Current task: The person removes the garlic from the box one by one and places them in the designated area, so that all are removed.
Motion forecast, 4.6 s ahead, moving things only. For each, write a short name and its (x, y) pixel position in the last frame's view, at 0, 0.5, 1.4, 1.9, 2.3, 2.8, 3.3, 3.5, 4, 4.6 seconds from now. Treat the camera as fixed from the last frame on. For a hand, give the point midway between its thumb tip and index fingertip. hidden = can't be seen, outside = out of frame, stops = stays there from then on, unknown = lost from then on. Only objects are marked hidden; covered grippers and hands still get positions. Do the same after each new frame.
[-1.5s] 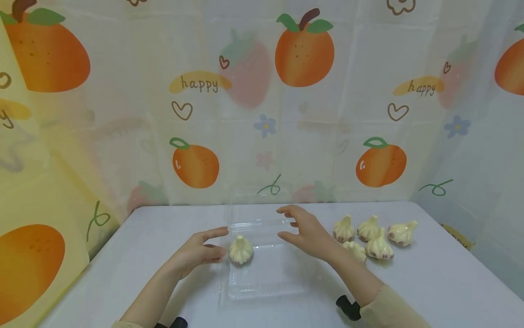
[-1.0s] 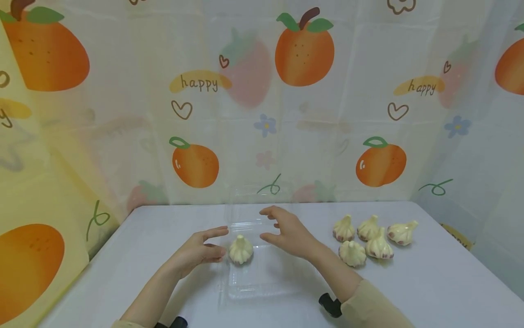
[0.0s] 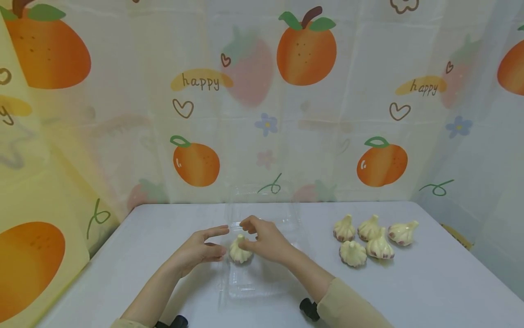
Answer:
white garlic bulb: (241, 250) (241, 250) (241, 251) (242, 254) (242, 255) (242, 257) (243, 254) (243, 253) (245, 248) (251, 243)
right hand: (235, 234) (235, 240) (235, 249) (233, 252) (234, 251) (234, 254) (234, 251) (234, 249) (236, 245) (243, 239)

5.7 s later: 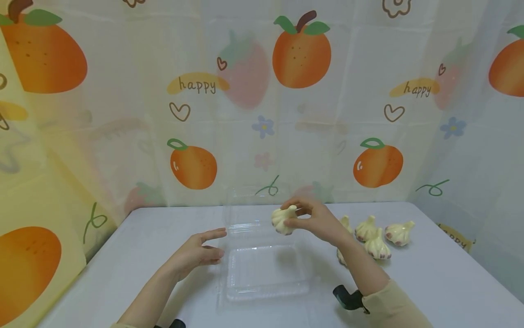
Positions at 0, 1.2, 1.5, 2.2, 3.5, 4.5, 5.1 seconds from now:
white garlic bulb: (283, 220) (335, 220) (345, 223) (369, 228) (399, 233) (404, 246) (405, 253)
right hand: (277, 215) (329, 214) (341, 217) (364, 222) (394, 227) (394, 242) (396, 245)

